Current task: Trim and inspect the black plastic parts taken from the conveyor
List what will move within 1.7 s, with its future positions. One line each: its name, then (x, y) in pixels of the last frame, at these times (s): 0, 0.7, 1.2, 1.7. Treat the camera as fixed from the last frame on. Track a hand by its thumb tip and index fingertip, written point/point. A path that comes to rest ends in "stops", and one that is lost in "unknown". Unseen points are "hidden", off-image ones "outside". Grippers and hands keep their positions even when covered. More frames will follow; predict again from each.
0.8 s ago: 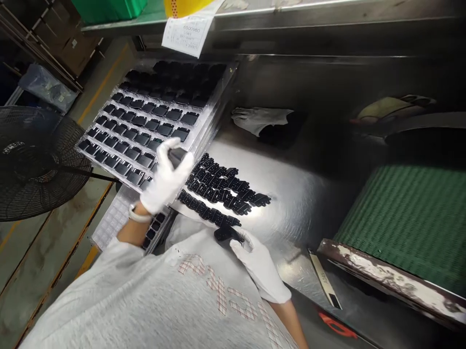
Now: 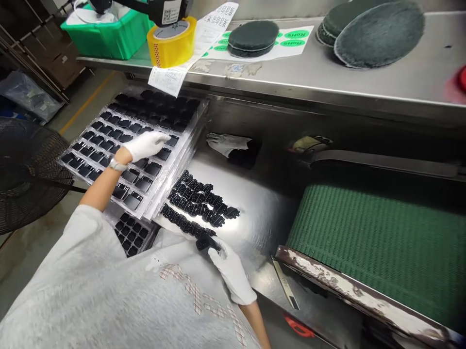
black plastic housing: (172, 141) (179, 134) (198, 197) (200, 196)
left hand: (164, 147)/(170, 141) (182, 140)/(186, 124) (205, 224)/(209, 173) (222, 211)/(201, 157)

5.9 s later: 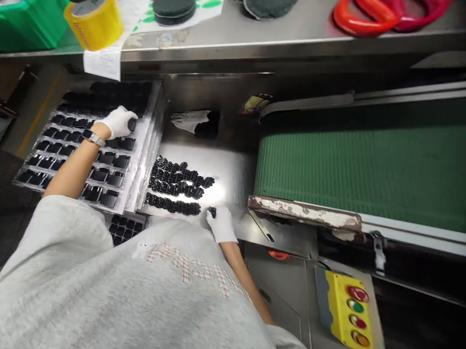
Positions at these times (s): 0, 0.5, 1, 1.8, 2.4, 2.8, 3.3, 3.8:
row of black plastic parts: (173, 206) (173, 206) (173, 206) (183, 207) (176, 208) (175, 207) (175, 207) (180, 209)
left hand: (130, 137)/(136, 120) (132, 133)/(134, 126) (129, 134)/(128, 132) (172, 208)/(171, 196) (163, 208)/(159, 202) (162, 204)/(154, 204) stops
right hand: (208, 212)/(210, 215) (203, 205)/(203, 202) (201, 192)/(204, 196) (201, 194)/(203, 193) (193, 205)/(200, 200) (190, 198)/(194, 195) (194, 202)/(195, 194) (203, 206)/(196, 198)

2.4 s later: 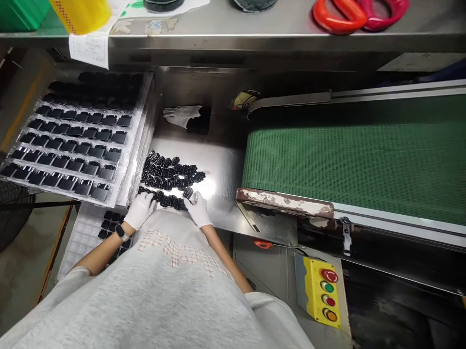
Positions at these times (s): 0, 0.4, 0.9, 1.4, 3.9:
left hand: (155, 201)/(151, 195) (155, 198)/(147, 197) (151, 199)/(144, 197) (153, 195)/(146, 195) (161, 201)/(157, 206)
right hand: (185, 198)/(192, 193) (183, 191)/(186, 188) (186, 195)/(187, 187) (195, 198)/(189, 191) (160, 152)/(161, 151)

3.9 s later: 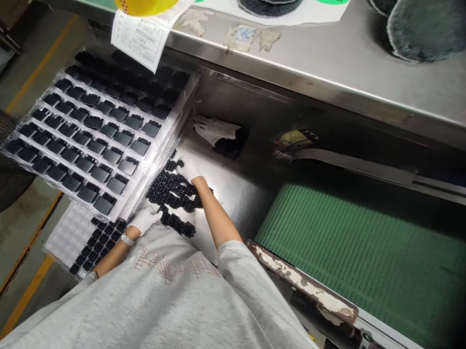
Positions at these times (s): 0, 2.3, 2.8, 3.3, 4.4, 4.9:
black plastic housing: hidden hidden (231, 336) (230, 321) (208, 304) (202, 306)
flat metal trimming knife: (245, 261) (245, 261) (245, 261) (245, 261) (234, 248) (228, 244)

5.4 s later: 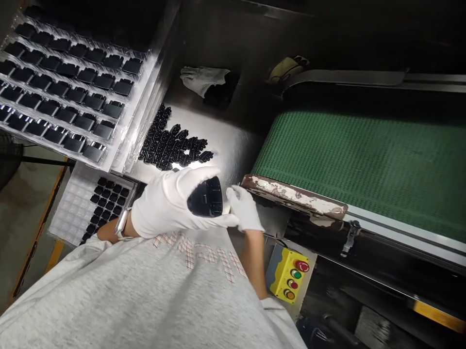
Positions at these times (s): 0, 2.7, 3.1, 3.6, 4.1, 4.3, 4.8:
black plastic housing: (206, 198) (211, 210) (213, 217) (211, 211) (210, 206) (213, 207) (214, 203)
left hand: (236, 224)/(216, 168) (224, 214)/(220, 190) (233, 227)/(236, 193) (231, 221)/(231, 189) (223, 193)/(227, 196) (221, 188)/(228, 192) (221, 184)/(235, 187)

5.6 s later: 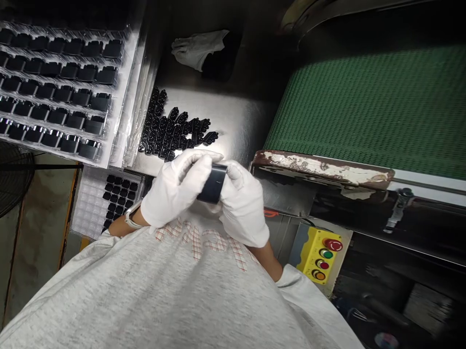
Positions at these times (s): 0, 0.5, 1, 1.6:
left hand: (213, 159)/(224, 162) (210, 154)/(219, 162) (202, 152)/(215, 155) (202, 155)/(217, 163)
right hand: (206, 165)/(211, 179) (205, 160)/(208, 175) (205, 164)/(203, 167) (209, 175)/(221, 164)

